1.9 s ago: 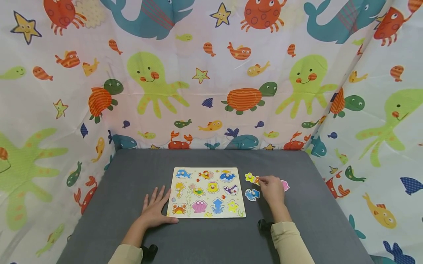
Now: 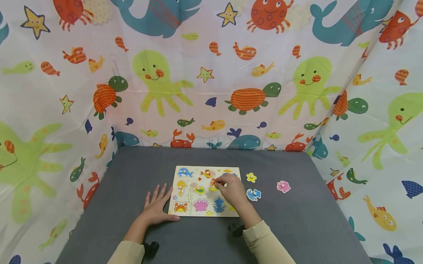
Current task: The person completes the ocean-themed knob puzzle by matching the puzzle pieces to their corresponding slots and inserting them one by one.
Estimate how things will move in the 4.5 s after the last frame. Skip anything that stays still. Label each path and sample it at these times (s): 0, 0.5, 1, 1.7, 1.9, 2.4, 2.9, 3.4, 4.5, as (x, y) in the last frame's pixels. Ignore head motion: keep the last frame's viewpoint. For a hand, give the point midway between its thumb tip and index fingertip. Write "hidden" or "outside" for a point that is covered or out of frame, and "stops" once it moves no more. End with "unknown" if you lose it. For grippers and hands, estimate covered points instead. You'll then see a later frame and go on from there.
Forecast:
orange crab puzzle piece: (213, 183) (201, 185) (190, 191) (178, 199) (177, 203) stops
right hand: (216, 182) (205, 185) (193, 190) (180, 199) (179, 201) stops

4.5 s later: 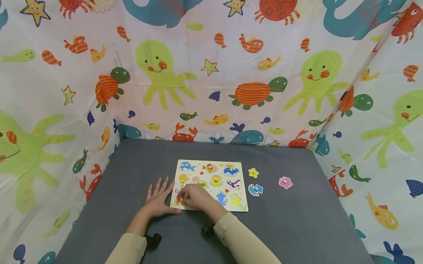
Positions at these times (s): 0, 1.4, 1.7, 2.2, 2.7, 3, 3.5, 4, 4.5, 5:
pink shell puzzle piece: (286, 183) (286, 183) (286, 183) (286, 183) (286, 183) (286, 183) (286, 183) (285, 184) (279, 183) (260, 181)
right hand: (182, 198) (217, 175) (229, 171) (251, 168) (271, 169) (281, 173) (287, 179) (285, 180) (279, 180) (260, 177)

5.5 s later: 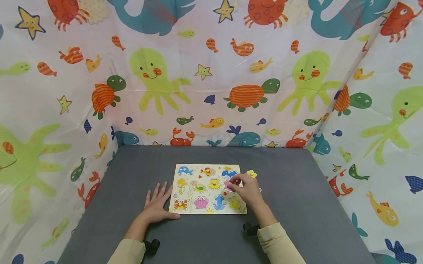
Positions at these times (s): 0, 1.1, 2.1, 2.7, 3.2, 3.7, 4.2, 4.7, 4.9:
pink shell puzzle piece: (229, 186) (199, 200) stops
right hand: (230, 183) (199, 193) (199, 194) (197, 197) (197, 198) (205, 189) (218, 180) (231, 174) (237, 173)

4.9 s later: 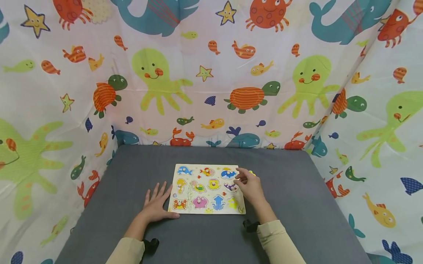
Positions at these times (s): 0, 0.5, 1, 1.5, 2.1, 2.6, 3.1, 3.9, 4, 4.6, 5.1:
blue squid puzzle piece: (252, 192) (252, 192) (252, 192) (251, 192) (245, 190) (229, 194) (222, 199) (217, 201) stops
right hand: (237, 174) (253, 175) (256, 183) (256, 185) (248, 181) (232, 184) (224, 189) (218, 191) stops

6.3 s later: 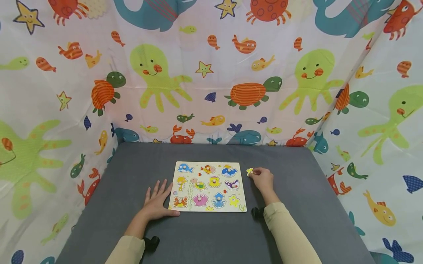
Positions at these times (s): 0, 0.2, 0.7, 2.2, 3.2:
yellow starfish puzzle piece: (251, 172) (250, 172) (249, 172) (240, 184) (233, 200)
right hand: (252, 171) (252, 171) (251, 172) (240, 184) (234, 199)

